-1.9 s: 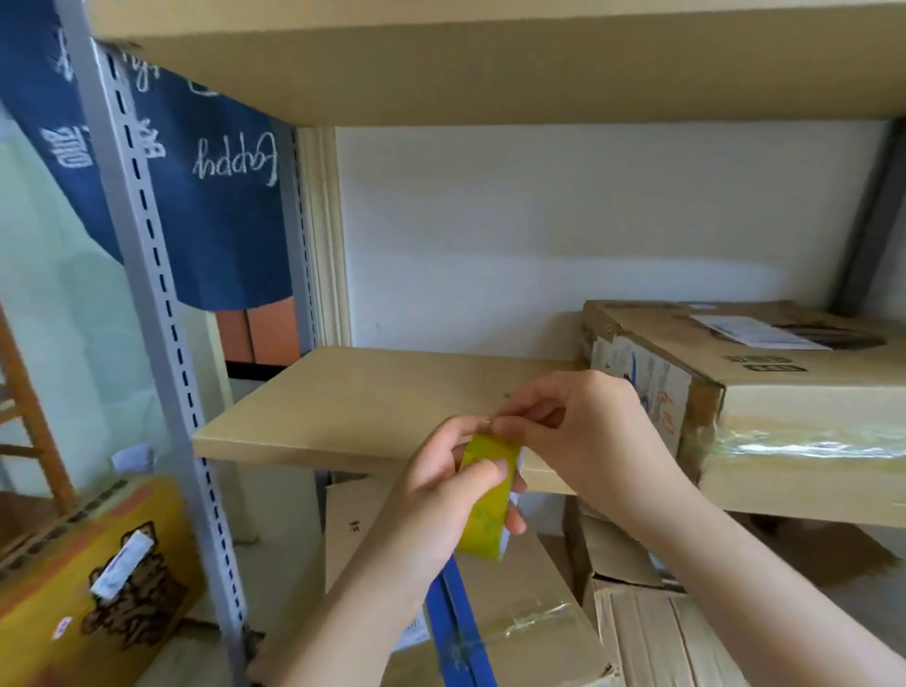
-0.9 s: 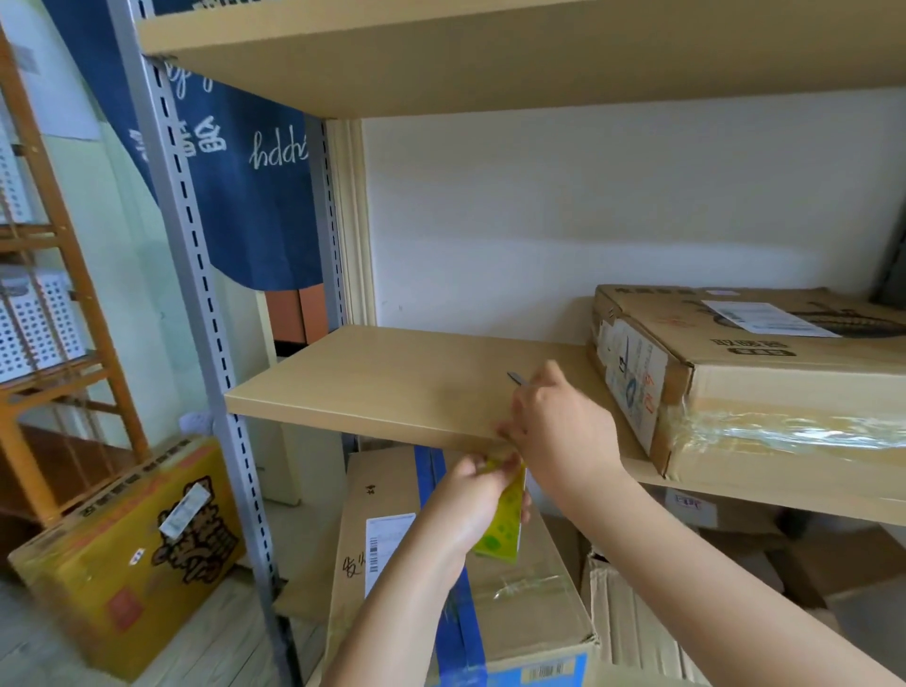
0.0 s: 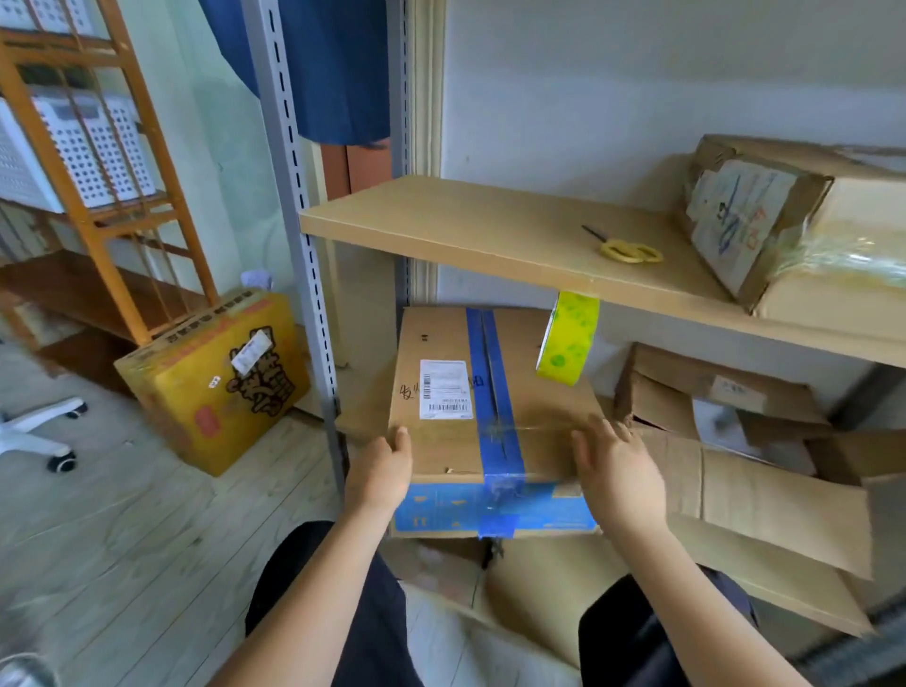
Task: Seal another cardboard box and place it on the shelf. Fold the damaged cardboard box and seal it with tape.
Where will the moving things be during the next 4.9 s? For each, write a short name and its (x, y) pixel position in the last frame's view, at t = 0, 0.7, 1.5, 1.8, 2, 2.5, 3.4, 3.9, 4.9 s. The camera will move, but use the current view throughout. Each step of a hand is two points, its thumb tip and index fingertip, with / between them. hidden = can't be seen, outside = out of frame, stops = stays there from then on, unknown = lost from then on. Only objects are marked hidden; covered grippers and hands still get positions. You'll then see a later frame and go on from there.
cardboard box with blue tape: (488, 418) (488, 416) (469, 405) (474, 400) (472, 404) (472, 395) (467, 383) (445, 375) (445, 375)
damaged cardboard box: (743, 453) (743, 453) (743, 453) (743, 453) (743, 453) (743, 453) (743, 453) (744, 448) (715, 528)
left hand: (401, 425)/(393, 454) (398, 410)/(402, 447) (467, 450)/(475, 478) (426, 387)/(418, 368) (442, 393)/(434, 379) (501, 445)/(486, 420) (411, 400)/(411, 361) (671, 453)/(679, 427) (715, 537)/(664, 538)
right hand: (579, 433)/(582, 436) (548, 420)/(601, 434) (502, 417)/(558, 393) (522, 402)/(517, 387) (531, 402)/(522, 385) (510, 454)/(526, 390) (527, 441)/(564, 378) (780, 486)/(788, 445) (867, 549)/(872, 545)

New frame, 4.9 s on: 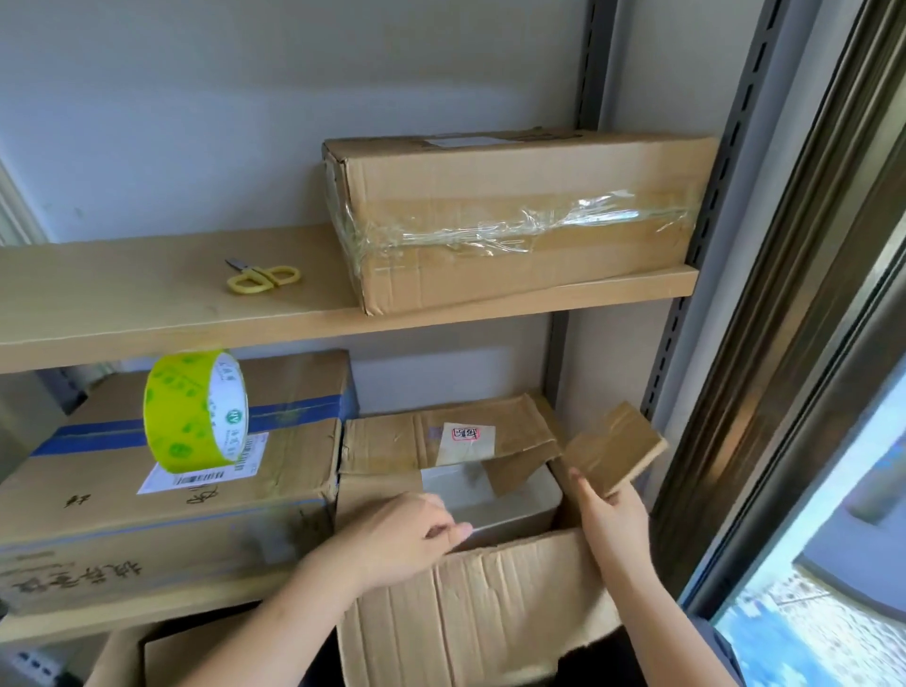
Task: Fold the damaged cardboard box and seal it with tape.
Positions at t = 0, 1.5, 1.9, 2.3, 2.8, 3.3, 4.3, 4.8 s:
yellow-green tape roll: (195, 411) (195, 411) (195, 411) (195, 411) (195, 411) (195, 411) (194, 386) (127, 354)
damaged cardboard box: (467, 517) (475, 483) (492, 549) (572, 556) (510, 480) (490, 479) (442, 491) (442, 491)
left hand: (469, 527)/(431, 554) (555, 443)/(550, 430) (635, 485)/(624, 488) (720, 562)/(702, 569) (527, 459)/(510, 463) (500, 467)/(498, 466) (191, 375)/(220, 420) outside/(61, 343)
right hand: (574, 467)/(575, 462) (576, 504)/(601, 479) unknown

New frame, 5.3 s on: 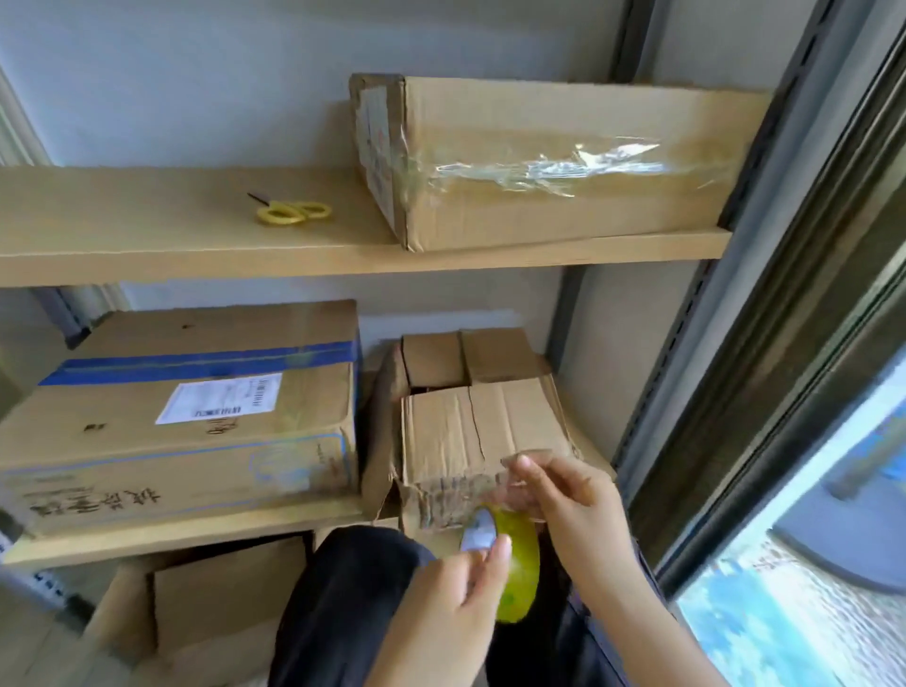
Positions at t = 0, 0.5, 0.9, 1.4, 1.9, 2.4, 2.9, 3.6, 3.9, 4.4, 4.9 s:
yellow-green tape roll: (505, 564) (524, 516) (497, 501) (477, 458) (504, 496) (506, 467) (542, 463) (520, 475) (522, 480) (521, 470) (526, 454)
damaged cardboard box: (474, 432) (475, 420) (467, 407) (460, 407) (466, 407) (468, 407) (470, 407) (467, 408) (467, 406) (475, 392) (481, 417)
left hand: (505, 532)/(493, 583) (494, 395)/(489, 394) (501, 393)/(505, 397) (486, 402)/(496, 399) (521, 412)/(509, 424) (517, 406)/(517, 415) (521, 405)/(528, 408) (492, 417)/(511, 416) (507, 411)/(499, 440) (532, 404)/(526, 386) (529, 397)/(503, 422)
right hand: (517, 461)/(502, 468) (537, 437)/(519, 451) (488, 406)/(478, 411) (485, 375)/(470, 378) (509, 406)/(492, 411) (513, 395)/(503, 392) (508, 364)/(499, 371) (495, 376)/(490, 379) (491, 381)/(506, 343) (531, 374)/(534, 321) (577, 375)/(572, 398)

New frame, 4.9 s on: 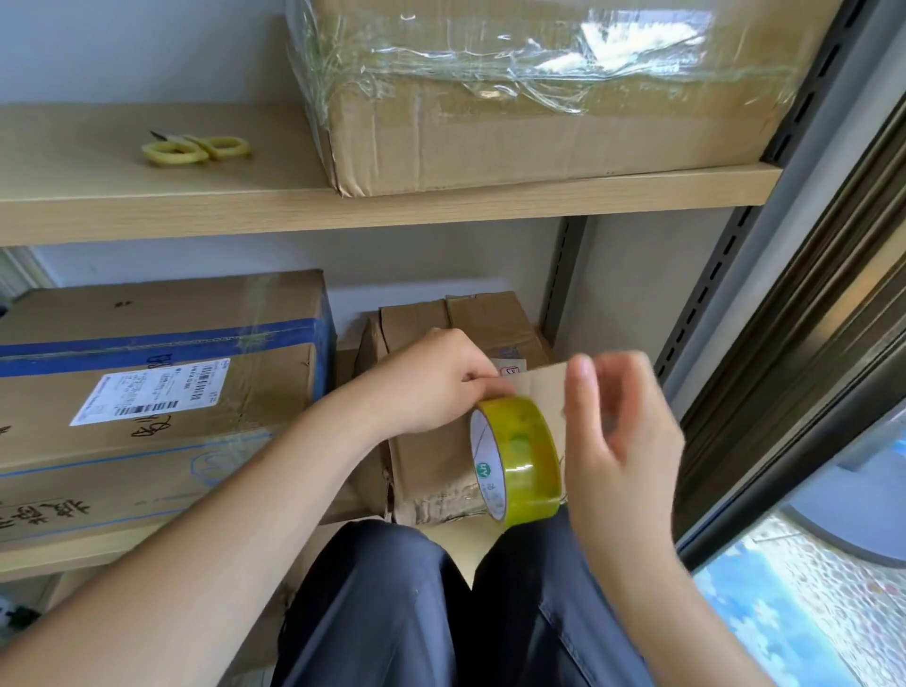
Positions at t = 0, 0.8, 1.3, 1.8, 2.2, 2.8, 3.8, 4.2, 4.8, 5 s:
yellow-green tape roll: (515, 459) (507, 541) (503, 523) (499, 524) (483, 551) (483, 551) (507, 556) (510, 561) (516, 566) (513, 568)
yellow-handled scissors: (193, 147) (193, 147) (193, 147) (193, 147) (193, 147) (133, 151) (484, 436) (495, 438) (584, 499) (556, 497)
damaged cardboard box: (460, 411) (478, 411) (477, 397) (473, 399) (461, 402) stops
left hand: (520, 385)/(488, 415) (489, 370)/(478, 390) (493, 461)/(491, 397) (488, 467)/(488, 439) (407, 367)/(421, 336) (166, 464)/(203, 436) (513, 492)/(494, 498) (502, 492)/(507, 492) (505, 494)/(510, 499) (509, 487)/(510, 498)
right hand: (581, 363)/(574, 391) (499, 482)/(476, 547) (496, 476)/(471, 532) (497, 475)/(473, 525) (504, 416)/(500, 430) (179, 119)/(177, 122) (493, 456)/(486, 413) (506, 463)/(496, 419) (587, 521)/(600, 543) (552, 506)/(570, 537)

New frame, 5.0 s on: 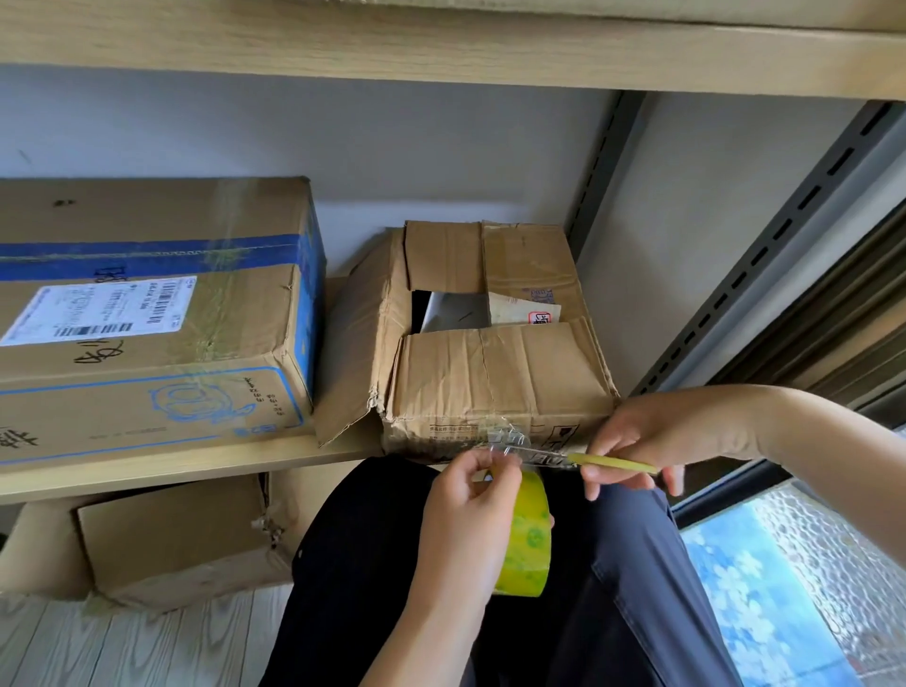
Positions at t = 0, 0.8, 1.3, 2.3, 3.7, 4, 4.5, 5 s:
yellow-green tape roll: (522, 533) (503, 569) (274, 519) outside (16, 203) outside stops
yellow-handled scissors: (578, 459) (582, 501) (376, 379) outside stops
damaged cardboard box: (481, 344) (481, 344) (481, 344) (481, 344) (481, 344) (478, 373) (488, 344) (500, 323)
left hand: (522, 444)/(522, 455) (511, 476)/(510, 490) (232, 373)/(251, 392) unknown
right hand: (573, 470)/(587, 501) (581, 533)/(571, 545) (219, 686)/(337, 385) unknown

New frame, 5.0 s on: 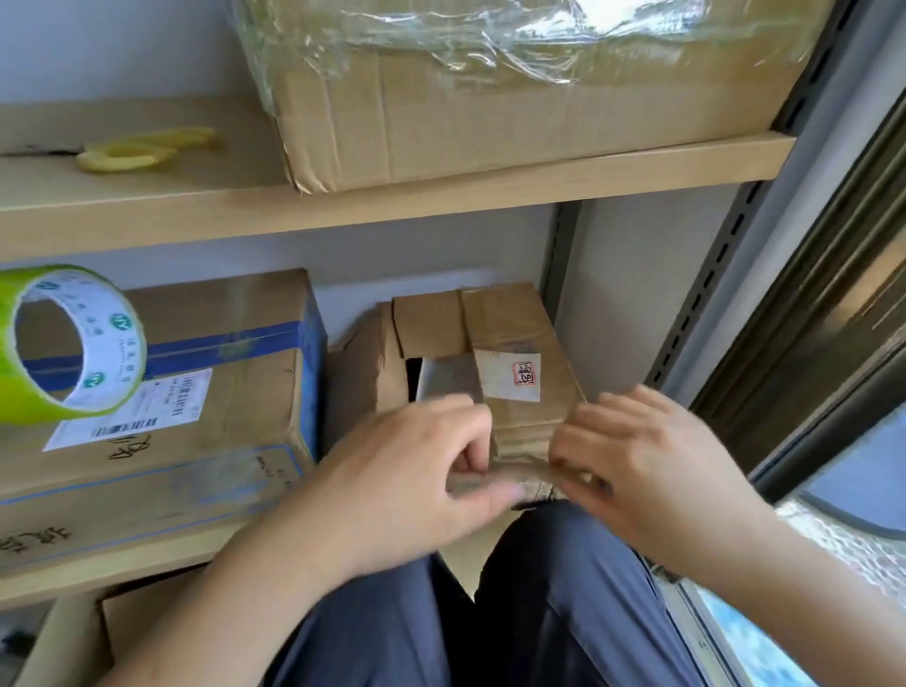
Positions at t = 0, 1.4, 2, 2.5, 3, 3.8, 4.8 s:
yellow-green tape roll: (59, 344) (96, 378) (247, 511) (537, 632) (495, 597) (476, 547) (461, 579)
damaged cardboard box: (467, 390) (443, 433) (443, 433) (443, 433) (443, 433) (427, 406) (436, 403)
left hand: (532, 488)/(473, 469) outside (84, 443)/(158, 419) (524, 578)/(520, 537) (486, 545)/(456, 513) (456, 484)/(431, 470) (462, 512)/(452, 520)
right hand: (541, 466)/(555, 454) outside (106, 337)/(190, 442) (509, 497)/(498, 505) (474, 481)/(476, 490) (440, 418)/(438, 426) (432, 438)/(476, 444)

